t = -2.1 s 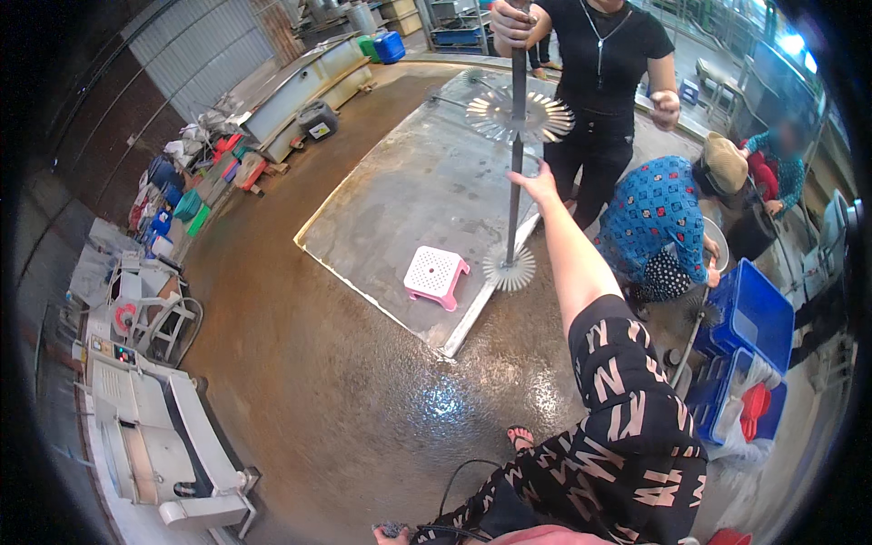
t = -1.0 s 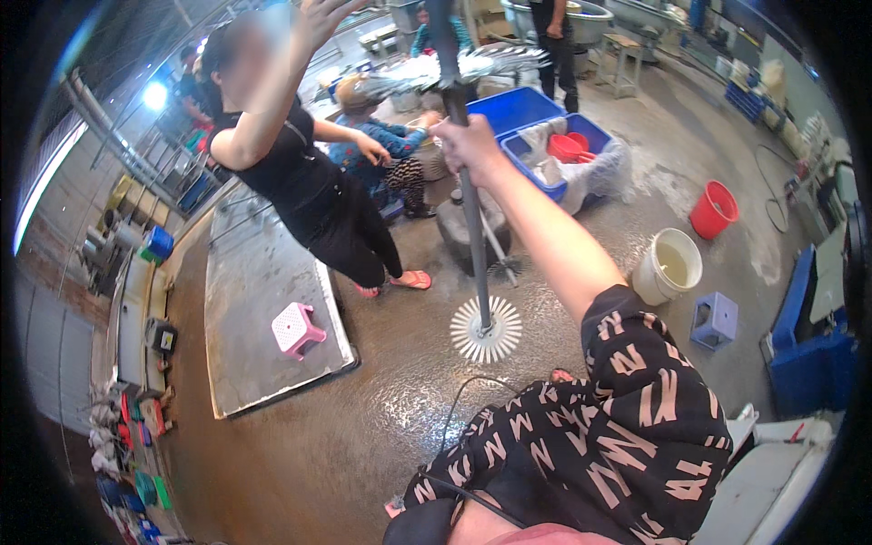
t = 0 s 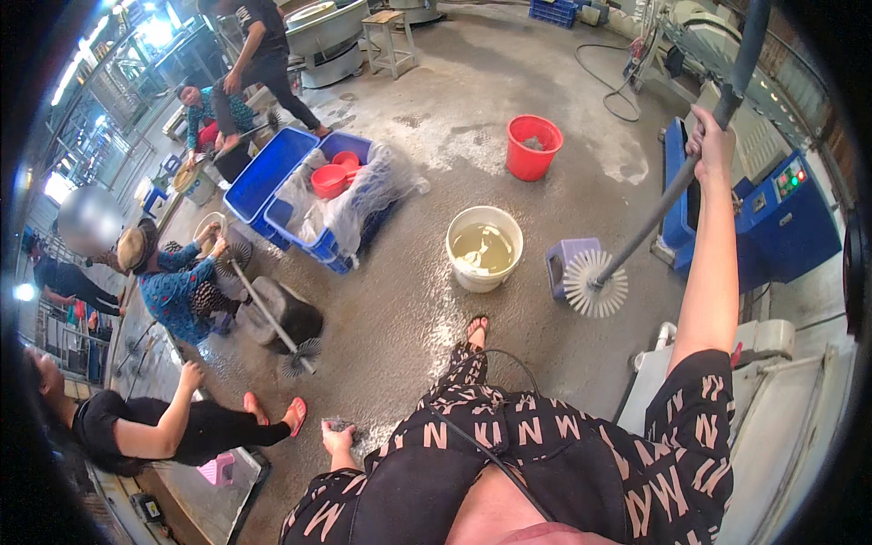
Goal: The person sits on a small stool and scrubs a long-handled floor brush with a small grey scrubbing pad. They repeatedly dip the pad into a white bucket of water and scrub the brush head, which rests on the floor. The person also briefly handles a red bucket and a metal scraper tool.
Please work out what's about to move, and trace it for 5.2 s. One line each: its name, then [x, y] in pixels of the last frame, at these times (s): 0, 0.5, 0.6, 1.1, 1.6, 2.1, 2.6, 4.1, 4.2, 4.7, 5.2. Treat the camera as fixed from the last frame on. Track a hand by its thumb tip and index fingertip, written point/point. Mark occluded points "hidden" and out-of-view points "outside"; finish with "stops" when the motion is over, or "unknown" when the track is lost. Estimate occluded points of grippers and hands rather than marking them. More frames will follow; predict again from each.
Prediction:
long metal rod with two spiked discs: [691, 163] [665, 74] [654, 61] [542, 54] [522, 103] [507, 141] [506, 155] [501, 183] stops
grey steel wool scrubbing pad: [338, 426] [387, 272] [394, 251] [458, 267] [507, 238] [501, 233] [497, 235] [498, 249] [501, 238] [485, 207] [475, 223]
left hand: [356, 427]/[334, 421] [401, 278]/[382, 272] [408, 255]/[390, 251] [465, 259]/[451, 268] [513, 235]/[500, 243] [510, 231]/[499, 233] [509, 234]/[498, 235] [505, 248]/[492, 245] [507, 238]/[495, 234] [487, 207]/[479, 210] [476, 215]/[469, 221]
right hand: [697, 101]/[702, 116] [659, 32]/[665, 41] [645, 23]/[651, 28] [538, 61]/[538, 60] [524, 109]/[526, 108] [508, 146]/[506, 143] [509, 162]/[506, 158] [505, 188]/[502, 179] [505, 189]/[501, 180] stops

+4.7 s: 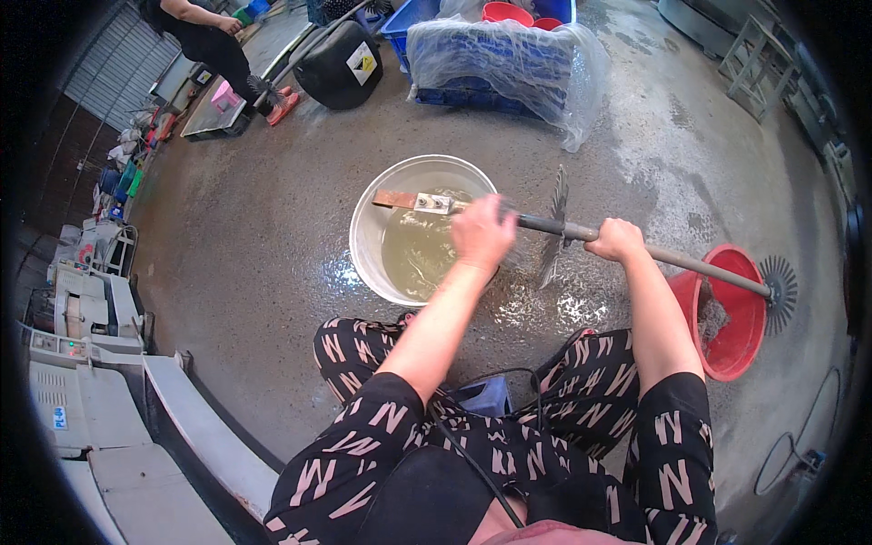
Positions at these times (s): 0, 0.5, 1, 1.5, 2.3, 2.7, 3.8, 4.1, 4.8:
grey steel wool scrubbing pad: [501, 211] [456, 199] [497, 209] [509, 214] [444, 256] [540, 213] [493, 200] [461, 184] [441, 171]
left hand: [504, 215]/[487, 200] [474, 196]/[457, 186] [507, 212]/[492, 196] [519, 221]/[507, 202] [448, 270]/[455, 248] [532, 222]/[526, 195] [498, 216]/[500, 191] [468, 197]/[463, 174] [445, 179]/[439, 165]
right hand: [588, 248]/[605, 240] [584, 245]/[597, 238] [580, 251]/[598, 241] [581, 255]/[597, 242] [589, 256]/[600, 242] [584, 257]/[601, 242] [580, 251]/[594, 241] [581, 265]/[595, 256] [572, 257]/[584, 250]

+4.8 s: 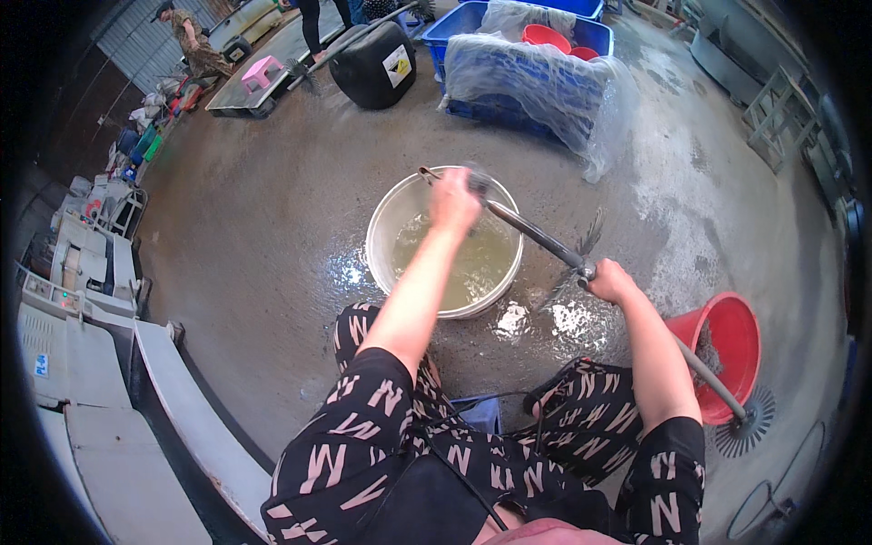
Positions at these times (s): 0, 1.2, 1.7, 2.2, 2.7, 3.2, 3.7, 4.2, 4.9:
grey steel wool scrubbing pad: [474, 184] [466, 264] [527, 208] [466, 180] [469, 186] [470, 185] [472, 184] [463, 179] [493, 197]
left hand: [477, 192]/[473, 178] [467, 266]/[472, 246] [535, 215]/[522, 201] [481, 187]/[464, 174] [468, 186]/[454, 172] [474, 193]/[463, 176] [479, 199]/[470, 177] [476, 188]/[462, 171] [488, 198]/[480, 179]

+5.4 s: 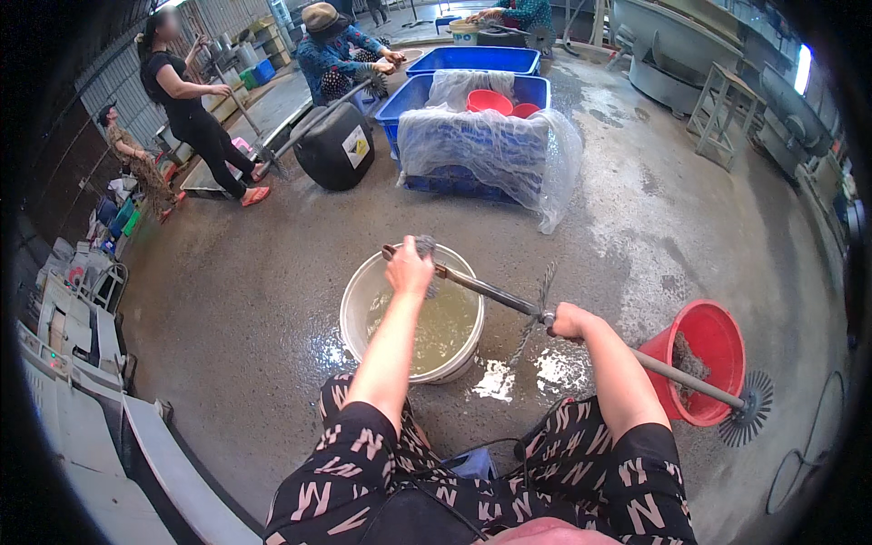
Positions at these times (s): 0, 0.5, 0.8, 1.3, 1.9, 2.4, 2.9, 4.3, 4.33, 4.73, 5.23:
long metal rod with two spiked discs: [563, 324] [566, 324] [565, 325] [572, 325] [568, 326] [575, 323] stops
left hand: [435, 257]/[424, 245] [427, 256]/[419, 243] [417, 257]/[406, 241] [419, 254]/[411, 243] [421, 257]/[407, 246] [425, 257]/[410, 245] stops
right hand: [552, 333]/[563, 332] [555, 333]/[562, 329] [555, 333]/[561, 330] [557, 333]/[567, 331] [557, 332]/[566, 332] [566, 330]/[572, 333] stops

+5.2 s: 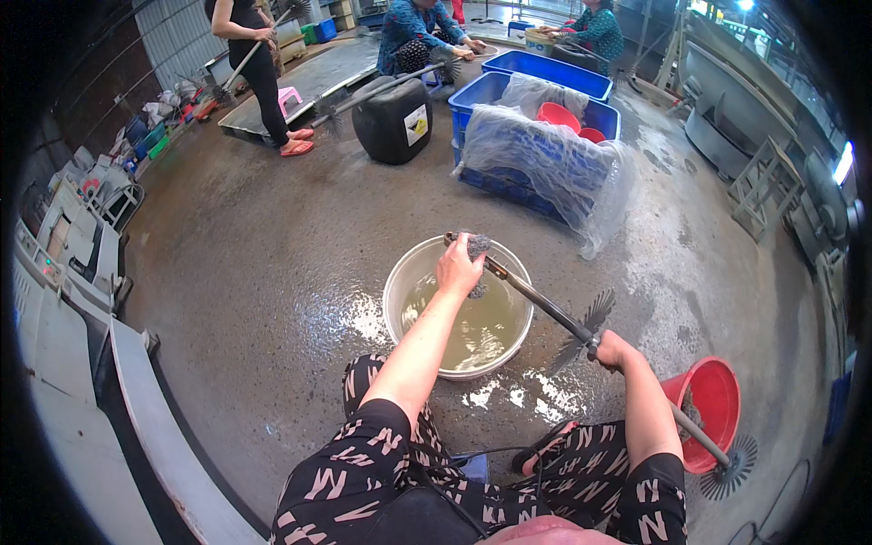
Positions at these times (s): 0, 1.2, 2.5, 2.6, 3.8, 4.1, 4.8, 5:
grey steel wool scrubbing pad: [477, 248] [476, 247] hidden hidden [483, 251] [449, 234] [454, 323] [461, 315]

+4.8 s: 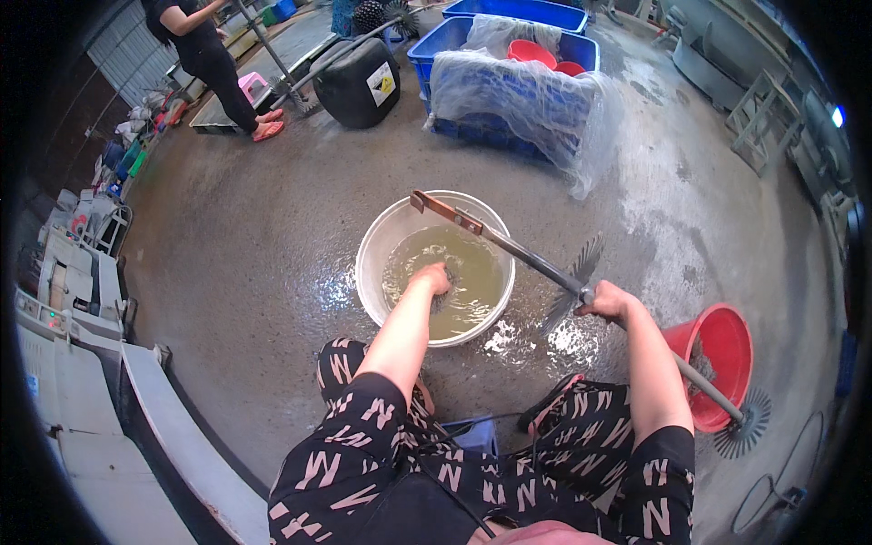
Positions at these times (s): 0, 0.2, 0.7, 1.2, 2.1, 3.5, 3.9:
grey steel wool scrubbing pad: [444, 283] [449, 276] [475, 215] [457, 236] [452, 273] [438, 282] [454, 262]
left hand: [447, 286]/[441, 268] [459, 283]/[452, 260] [476, 220]/[467, 200] [456, 245]/[450, 227] [457, 276]/[457, 260] [448, 288]/[447, 263] [462, 267]/[462, 249]
right hand: [578, 315]/[593, 313] [582, 310]/[592, 304] [580, 303]/[588, 296] [576, 306]/[582, 298] [578, 307]/[585, 299] [576, 298]/[593, 289] [580, 306]/[593, 303]

